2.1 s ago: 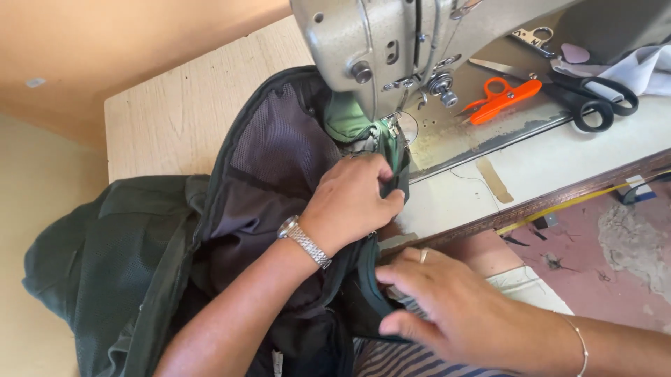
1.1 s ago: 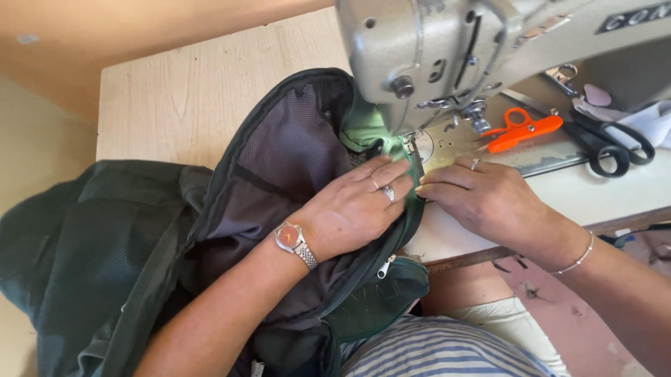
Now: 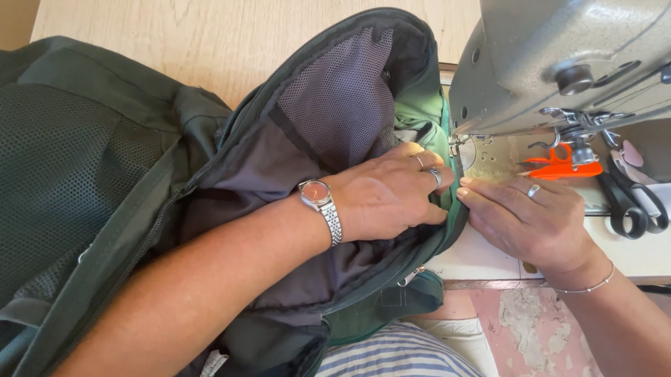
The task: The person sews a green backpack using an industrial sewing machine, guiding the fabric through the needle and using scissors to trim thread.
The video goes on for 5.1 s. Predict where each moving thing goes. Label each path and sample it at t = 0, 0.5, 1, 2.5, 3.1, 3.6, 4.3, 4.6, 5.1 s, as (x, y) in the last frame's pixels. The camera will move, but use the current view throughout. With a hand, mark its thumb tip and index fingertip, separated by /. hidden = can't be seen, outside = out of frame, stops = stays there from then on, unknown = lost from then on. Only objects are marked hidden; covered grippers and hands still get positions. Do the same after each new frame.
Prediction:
dark green backpack: (215, 194) (216, 194) (223, 195) (226, 189) (227, 190) (228, 189) (229, 185) (221, 191) (227, 201)
left hand: (407, 207)/(424, 221) (409, 209)/(422, 220) (413, 209)/(421, 222) (411, 196)/(443, 200) (408, 189)/(436, 194) (409, 188)/(436, 187) (400, 160)/(424, 163) (409, 192)/(441, 197) (421, 219)/(432, 188)
right hand: (474, 201)/(465, 194) (472, 199)/(462, 196) (474, 200)/(465, 194) (474, 222)/(471, 213) (472, 224)/(470, 212) (473, 219)/(469, 207) (471, 179)/(461, 167) (487, 174)/(467, 173) (449, 282)/(458, 273)

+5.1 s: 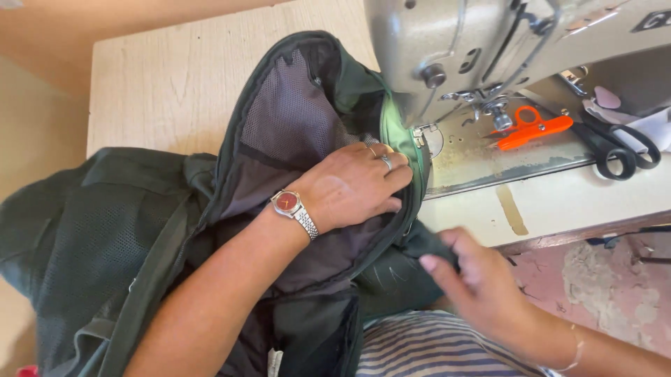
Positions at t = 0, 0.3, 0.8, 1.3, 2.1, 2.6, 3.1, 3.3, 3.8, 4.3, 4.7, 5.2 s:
dark green backpack: (231, 225) (250, 234) (241, 234) (242, 229) (241, 231) (241, 227) (243, 231) (240, 233) (253, 241) (242, 240) (227, 238) (226, 241)
orange thread snips: (533, 129) (533, 129) (533, 129) (533, 129) (533, 129) (533, 129) (534, 133) (548, 211) (420, 354) (401, 356) (469, 194) (529, 141)
left hand: (398, 206)/(398, 177) (426, 210)/(405, 197) (402, 205)/(399, 212) (401, 193)/(418, 185) (398, 199)/(401, 201) (427, 264)/(428, 203) (430, 262)/(430, 202) (430, 264)/(425, 206) (455, 206)/(407, 193) (385, 186)/(396, 172) (402, 185)/(399, 170) (399, 174)/(406, 166)
right hand: (428, 255)/(436, 246) (499, 238)/(479, 224) (490, 226)/(470, 238) (438, 187)/(442, 174) (458, 215)/(435, 208) (511, 177)/(507, 189) (547, 134)/(534, 121) (523, 221)/(542, 217) (411, 370)/(410, 341) (395, 355)/(395, 328) (459, 197)/(472, 181) (468, 175)/(489, 141)

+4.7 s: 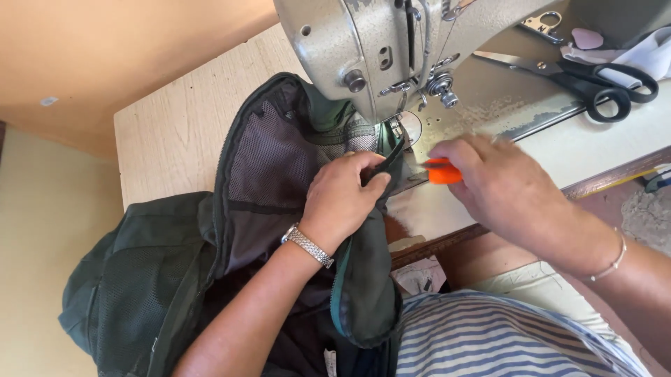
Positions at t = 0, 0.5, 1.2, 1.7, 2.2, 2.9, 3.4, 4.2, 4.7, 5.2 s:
orange thread snips: (449, 171) (500, 104) (498, 80) stops
left hand: (384, 176)/(382, 162) (380, 166)/(390, 156) (375, 165)/(390, 156) (376, 162)/(387, 149) (377, 161)/(389, 150) (381, 172)/(393, 163) (394, 182)/(404, 199) (392, 185)/(383, 187) (393, 187)/(404, 165) (392, 203)/(396, 187)
right hand: (438, 176)/(447, 158) (450, 151)/(459, 114) (467, 111)/(464, 78) (407, 149)/(414, 154) (426, 152)/(429, 142) (403, 241)/(391, 273) (436, 182)/(423, 158) (435, 194)/(419, 189) (440, 196)/(421, 195) (429, 171)/(422, 174)

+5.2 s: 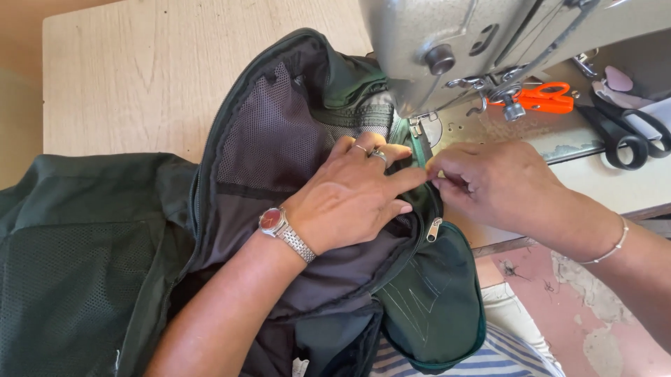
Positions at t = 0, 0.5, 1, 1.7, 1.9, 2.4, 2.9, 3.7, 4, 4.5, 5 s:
dark green backpack: (218, 249) (218, 248) (219, 248) (221, 248) (219, 250) (220, 250) (215, 251) (221, 249) (226, 246) stops
left hand: (405, 208)/(412, 191) (410, 208)/(414, 191) (409, 207)/(416, 190) (409, 208)/(410, 181) (409, 209)/(416, 172) (410, 209)/(412, 175) (414, 198)/(400, 197) (410, 202)/(405, 188) (405, 201)/(412, 192) (407, 203)/(410, 201) (406, 204)/(403, 203)
right hand: (447, 179)/(439, 180) (462, 156)/(456, 181) (442, 177)/(443, 161) (425, 185)/(439, 170) (441, 179)/(457, 178) (463, 233)/(459, 248) (454, 310)/(431, 281) (446, 195)/(449, 174) (435, 218)/(434, 163) (445, 200)/(432, 176) (442, 199)/(425, 182)

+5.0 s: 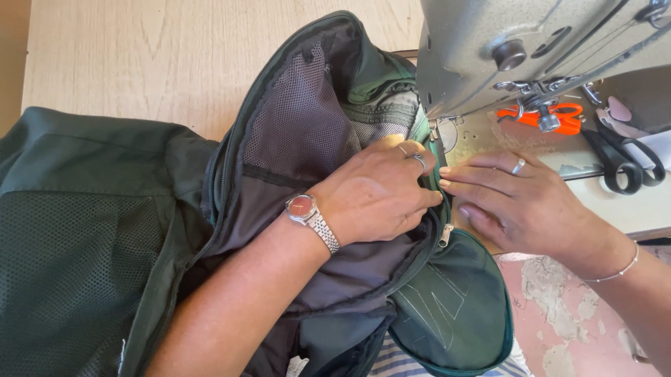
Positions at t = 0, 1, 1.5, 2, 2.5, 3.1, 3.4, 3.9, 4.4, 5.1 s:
left hand: (424, 207)/(419, 206) (469, 280)/(440, 218) (453, 225)/(439, 219) (464, 254)/(431, 184) (461, 253)/(418, 189) (456, 255)/(435, 187) (452, 258)/(437, 187) (452, 257)/(432, 188) (457, 252)/(418, 180) (455, 245)/(427, 174)
right hand: (461, 205)/(445, 186) (462, 200)/(461, 193) (466, 197)/(456, 190) (461, 206)/(456, 192) (459, 207)/(452, 191) (459, 208)/(456, 196) stops

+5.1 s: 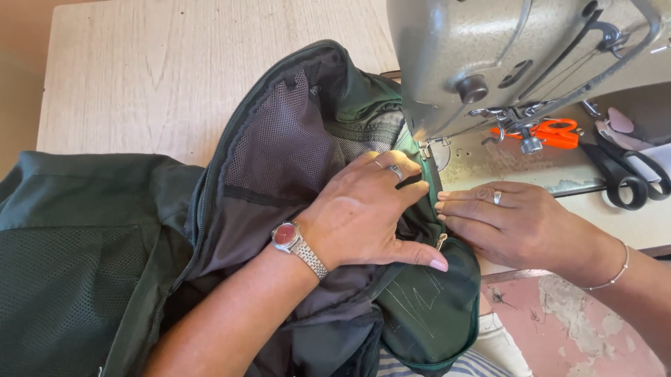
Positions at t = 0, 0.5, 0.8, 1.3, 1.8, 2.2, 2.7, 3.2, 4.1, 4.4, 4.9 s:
dark green backpack: (216, 253) (217, 238) (217, 227) (203, 240) (205, 249) (215, 265) (232, 293) (289, 315) (276, 304) (277, 294) (341, 319)
left hand: (440, 270)/(414, 194) (437, 247)/(409, 180) (434, 230)/(410, 161) (423, 243)/(412, 174) (385, 219)/(359, 226) (392, 220)/(381, 214) (436, 228)/(398, 203) (413, 247)/(369, 191) (385, 331)/(386, 289) (362, 293)/(348, 291) (433, 307)/(416, 311)
right hand: (454, 237)/(446, 220) (449, 208)/(441, 201) (444, 187)/(433, 181) (472, 196)/(465, 185) (405, 342)/(377, 322) (399, 273)/(353, 273) (399, 276)/(346, 298) (501, 335)/(478, 346) (522, 313)/(505, 278) (415, 305)/(431, 232) (518, 341)/(446, 303)

